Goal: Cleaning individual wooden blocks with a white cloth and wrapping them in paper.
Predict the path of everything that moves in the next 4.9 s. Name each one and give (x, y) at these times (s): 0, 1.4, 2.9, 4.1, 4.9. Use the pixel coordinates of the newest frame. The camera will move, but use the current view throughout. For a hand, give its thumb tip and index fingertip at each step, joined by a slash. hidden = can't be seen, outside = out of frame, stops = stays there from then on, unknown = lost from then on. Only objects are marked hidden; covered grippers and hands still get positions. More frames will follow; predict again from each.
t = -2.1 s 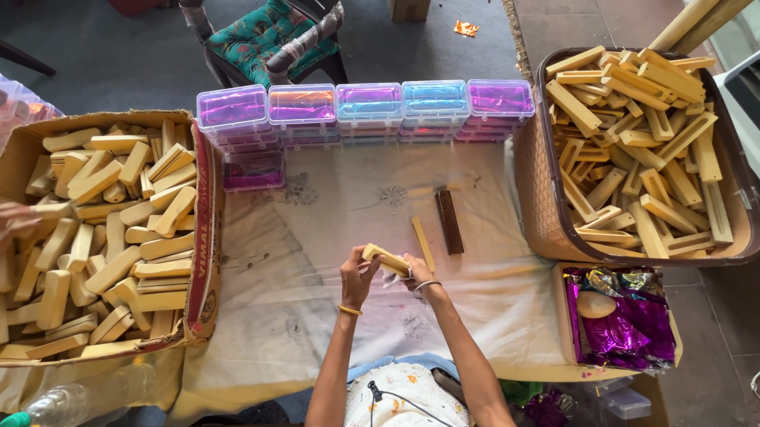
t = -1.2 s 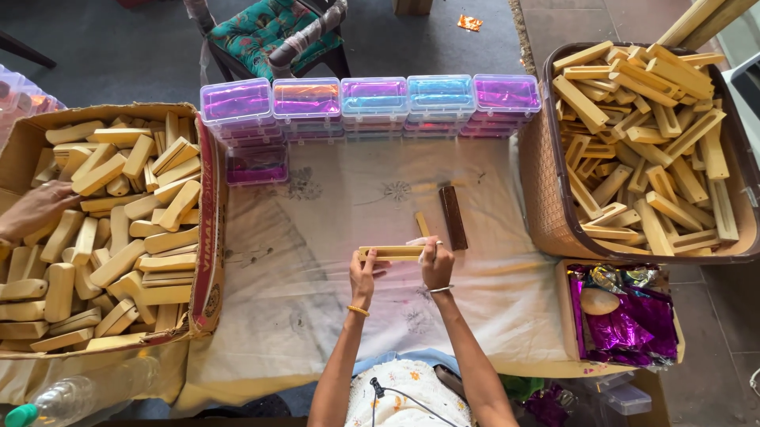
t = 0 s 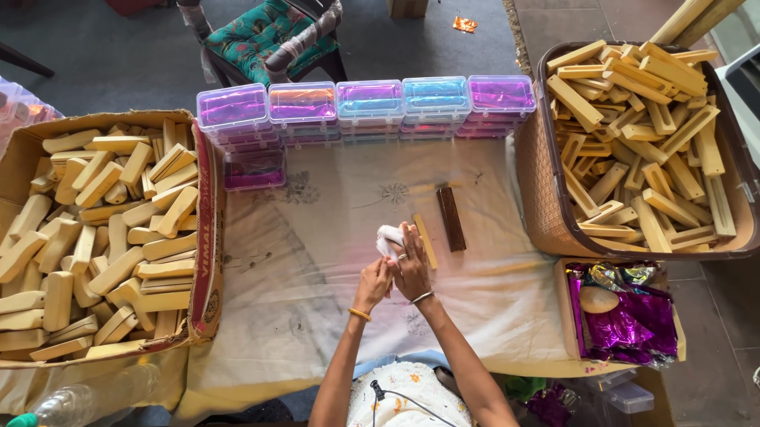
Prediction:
slotted light wooden block: (391, 251) (406, 272) (377, 264) hidden (387, 267)
white cloth: (388, 240) (410, 252) (378, 254) (366, 263) (405, 268)
left hand: (387, 258)/(394, 267) (408, 281)/(408, 287) (378, 259)/(376, 256) (363, 268)/(358, 256) (370, 262)/(373, 255)
right hand: (393, 256)/(395, 239) (422, 240)/(418, 250) (387, 266)/(386, 255) (376, 263)/(370, 253) (404, 274)/(406, 264)

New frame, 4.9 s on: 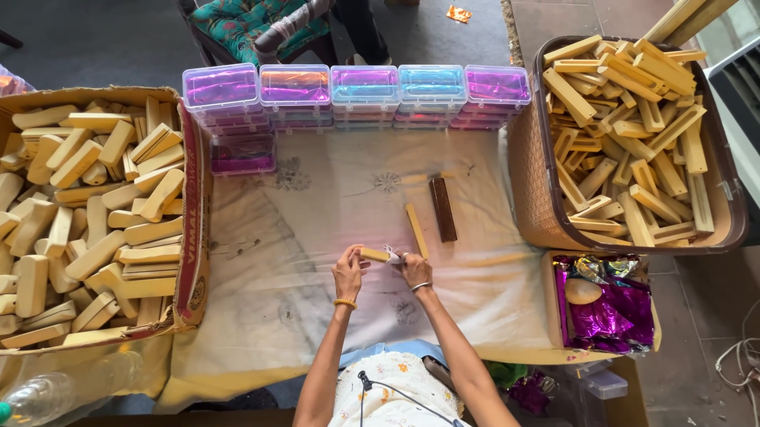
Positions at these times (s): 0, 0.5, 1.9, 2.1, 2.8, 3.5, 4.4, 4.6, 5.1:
slotted light wooden block: (375, 255) (383, 249) (369, 265) (393, 258) (379, 256) (363, 252) (347, 258) (343, 255) (374, 253)
white cloth: (393, 256) (371, 249) (380, 253) (367, 256) (358, 252) (367, 254) (365, 262) (370, 255) (396, 247)
left hand: (358, 249)/(361, 243) (362, 251)/(363, 243) (345, 259)/(361, 261) (357, 250)/(368, 254) (339, 245)/(351, 246) (344, 243)/(354, 245) (316, 242)/(333, 246) (308, 244)/(325, 246) (351, 244)/(357, 242)
right hand: (392, 262)/(394, 252) (377, 258)/(371, 243) (380, 261)/(379, 247) (368, 261)/(366, 249) (364, 257)/(361, 244) (365, 263)/(372, 243) (366, 277)/(373, 260) (371, 270)/(377, 243) (407, 234)/(391, 247)

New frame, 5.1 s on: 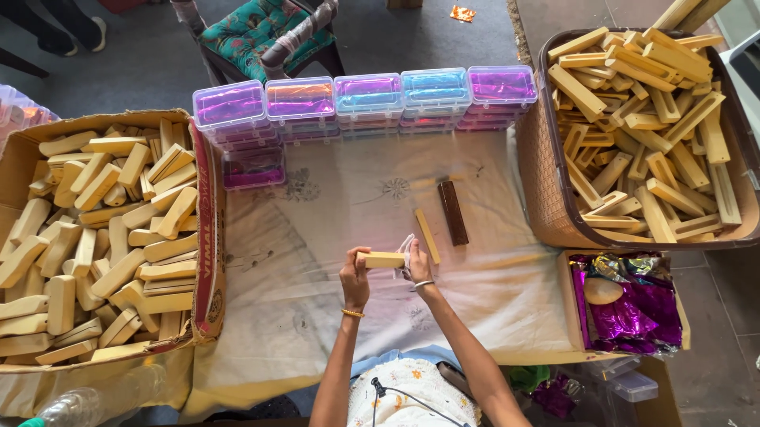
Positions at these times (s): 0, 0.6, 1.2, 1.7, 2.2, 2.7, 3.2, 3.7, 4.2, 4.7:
slotted light wooden block: (384, 260) (359, 253) (343, 252) (381, 271) (395, 270) (388, 251) (396, 250) (385, 256) (390, 257) (375, 271)
white cloth: (405, 253) (392, 250) (383, 251) (391, 252) (409, 248) (385, 252) (391, 253) (406, 245) (387, 252) (386, 271)
left hand: (359, 252)/(366, 250) (360, 250)/(350, 250) (345, 256)/(361, 253) (385, 269)/(385, 277) (394, 280)/(385, 267) (374, 255)/(391, 272) (372, 254)/(383, 279) (366, 253)/(369, 276) (359, 255)/(363, 266) (365, 257)/(361, 267)
right hand: (416, 239)/(400, 253) (388, 246)/(392, 245) (381, 257)/(383, 246) (389, 257)/(385, 250) (410, 239)/(405, 246) (416, 239)/(382, 246) (413, 240)/(390, 239) (398, 250)/(401, 230) (370, 271)/(364, 257) (386, 259)/(392, 270)

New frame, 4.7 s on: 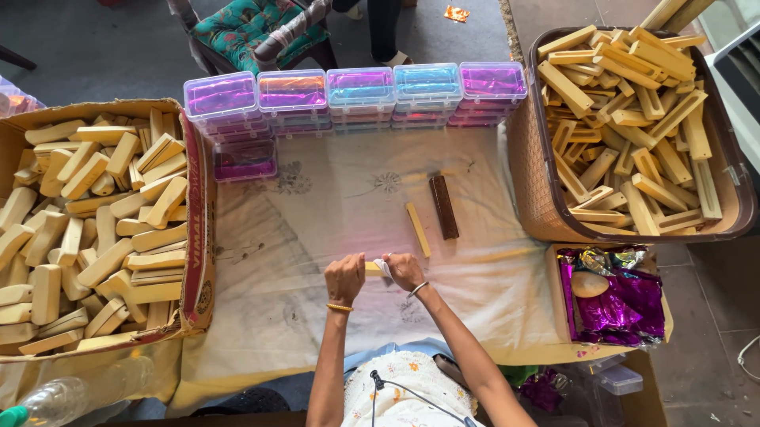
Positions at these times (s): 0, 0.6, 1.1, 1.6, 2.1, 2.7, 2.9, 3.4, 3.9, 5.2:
slotted light wooden block: (372, 268) (336, 243) (326, 240) stops
slotted light wooden block: (418, 229) (417, 227) (394, 233) (389, 233) (391, 253) (389, 257) stops
white cloth: (382, 268) (427, 228) (400, 263) (422, 252) (416, 238) (400, 249) (397, 249) (376, 257) (394, 255) hidden
left hand: (362, 253)/(358, 263) (336, 253)/(329, 247) (385, 270)/(368, 251) (376, 257)/(372, 240) (372, 270)/(365, 255) (371, 274)/(365, 259) (374, 273)/(368, 258) (368, 266)/(363, 255) (381, 256)/(378, 240) (382, 253)/(375, 233)
right hand: (383, 256)/(388, 266) (428, 232)/(433, 220) (399, 255)/(402, 254) (427, 252)/(429, 239) (420, 243)/(418, 228) (407, 252)/(397, 251) (401, 254)/(394, 249) (384, 262)/(377, 256) (396, 259)/(395, 254) (399, 262)/(398, 257)

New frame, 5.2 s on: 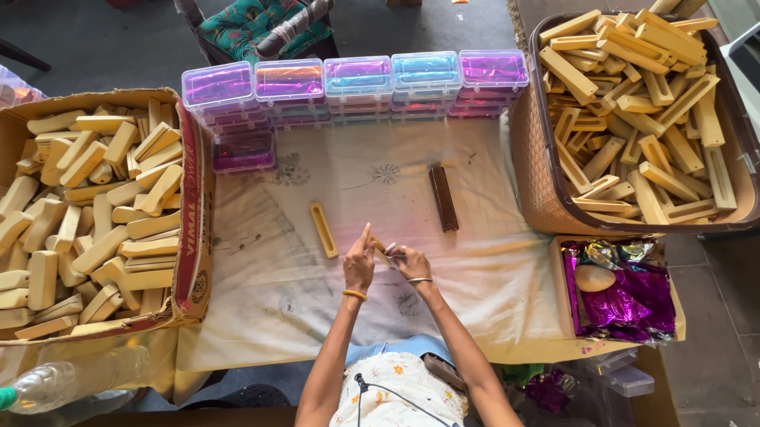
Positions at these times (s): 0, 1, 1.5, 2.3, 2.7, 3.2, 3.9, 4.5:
white cloth: hidden (395, 235) (424, 239) (389, 243) (390, 263) (384, 255) (383, 246) (388, 247)
left hand: (374, 242)/(367, 222) (383, 238)/(379, 229) (368, 235)/(363, 229) (373, 238)/(372, 235) (348, 234)/(353, 236) (357, 238)/(361, 238) (370, 238)/(368, 233) (365, 233)/(361, 228)
right hand: (393, 253)/(392, 248) (398, 236)/(394, 238) (459, 227)/(425, 206) (384, 245)/(392, 239) (387, 248)/(380, 238) (384, 246)/(394, 240) (385, 248)/(381, 235) (389, 252)/(387, 242)

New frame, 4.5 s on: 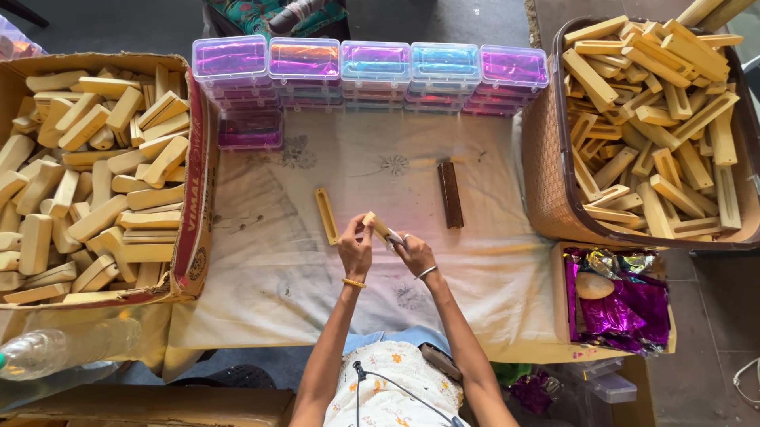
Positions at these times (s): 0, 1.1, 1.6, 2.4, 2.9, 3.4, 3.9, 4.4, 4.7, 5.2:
slotted light wooden block: (384, 231) (383, 233) (380, 231) (390, 243) (364, 230) (361, 227) (374, 239) (371, 230) (368, 230) (387, 236)
white cloth: (394, 237) (391, 234) (389, 229) (389, 223) (382, 235) (386, 239) (392, 260) (391, 245) (390, 235) (401, 247)
left hand: (374, 222)/(369, 216) (377, 224)/(372, 218) (374, 222)/(368, 218) (388, 230)/(382, 226) (358, 217)/(341, 208) (363, 220)/(361, 215) (375, 232)/(375, 224) (376, 226)/(372, 219) (365, 222)/(365, 217) (393, 236)/(390, 227)
right hand: (394, 242)/(393, 232) (391, 243)/(393, 234) (393, 240)/(394, 231) (390, 239)/(393, 228) (388, 242)/(386, 231) (390, 235)/(387, 226) (396, 237)/(388, 254) (386, 236)/(384, 236) (404, 229)/(391, 235) (416, 223)/(399, 240)

